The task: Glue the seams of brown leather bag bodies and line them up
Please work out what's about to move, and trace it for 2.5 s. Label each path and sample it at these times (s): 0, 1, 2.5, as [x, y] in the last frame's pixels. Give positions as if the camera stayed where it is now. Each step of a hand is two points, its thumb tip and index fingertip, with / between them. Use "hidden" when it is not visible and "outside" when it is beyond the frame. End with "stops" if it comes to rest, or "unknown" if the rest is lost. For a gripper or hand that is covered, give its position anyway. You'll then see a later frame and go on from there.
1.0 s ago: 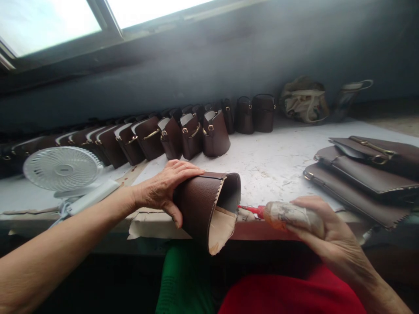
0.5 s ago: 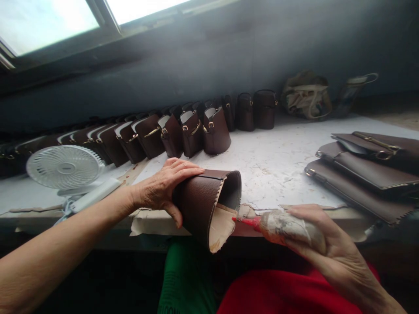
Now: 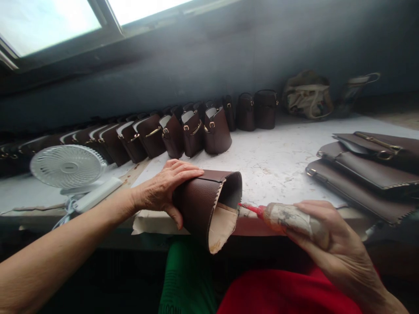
glue bottle with red nozzle: [293, 223] [291, 253] [285, 269]
left hand: [180, 233]/[203, 175] [181, 234]/[196, 181] [184, 239]/[194, 186]
right hand: [290, 228]/[294, 210] [288, 254]/[290, 233] [283, 274]/[288, 253]

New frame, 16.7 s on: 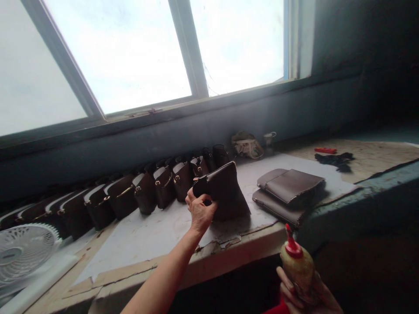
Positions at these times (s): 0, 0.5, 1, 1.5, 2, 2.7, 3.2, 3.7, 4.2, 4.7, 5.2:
glue bottle with red nozzle: hidden hidden [295, 263] [292, 262] [298, 264] [298, 266] [286, 265] [272, 251] [260, 239] [263, 256] [276, 257]
brown leather bag body: [223, 192] [209, 191] [201, 194] [207, 206] [200, 215] [194, 224] [191, 238] [186, 250] [190, 243] [175, 264] [191, 229]
left hand: [216, 202]/[213, 202] [205, 198]/[202, 199] [193, 196]/[188, 193] [197, 191]/[193, 195] [188, 207]/[181, 212] [180, 231]/[172, 200] [173, 250]/[169, 216] [165, 264]/[162, 227] [168, 252]/[172, 215] [162, 240]/[175, 212] [176, 225]/[179, 194]

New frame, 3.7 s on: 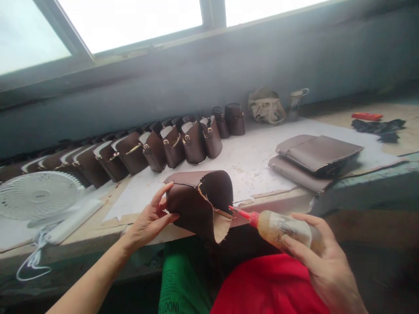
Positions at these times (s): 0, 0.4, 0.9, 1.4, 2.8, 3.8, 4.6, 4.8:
glue bottle with red nozzle: [288, 214] [278, 203] [280, 217] [291, 219] [271, 205] [266, 220] [268, 219] [266, 228]
brown leather bag body: [198, 205] [202, 200] [189, 216] [204, 187] hidden [212, 186] stops
left hand: [179, 215]/[174, 184] [182, 206]/[183, 174] [175, 195]/[186, 171] [189, 183]/[190, 153] unknown

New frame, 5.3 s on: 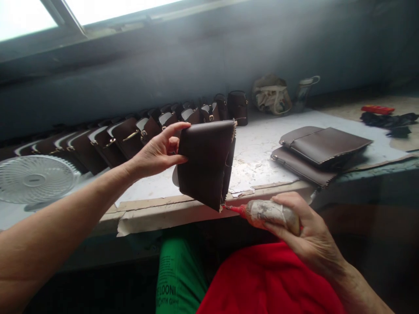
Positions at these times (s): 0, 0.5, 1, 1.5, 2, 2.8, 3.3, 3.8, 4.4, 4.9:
glue bottle with red nozzle: [270, 215] [279, 207] [259, 199] [262, 199] [264, 201] [264, 208] [262, 213] [263, 221] [262, 219] [263, 224]
brown leather bag body: [206, 163] [193, 171] [188, 184] [188, 185] [187, 188] [187, 193] [186, 194] [185, 195] [184, 195] [182, 198]
left hand: [192, 162]/[191, 126] [177, 179]/[167, 148] [170, 196]/[158, 166] [172, 194]/[163, 164] [170, 199]/[162, 168] [167, 206]/[157, 178] [167, 208]/[157, 180] [167, 210]/[152, 184] [166, 215]/[148, 190] [164, 218]/[144, 197]
right hand: [269, 219]/[274, 203] [276, 210]/[284, 197] [257, 201]/[262, 190] [259, 204]/[263, 189] [262, 205]/[265, 190] [261, 211]/[264, 196] [262, 216]/[265, 201] [260, 222]/[262, 207] stops

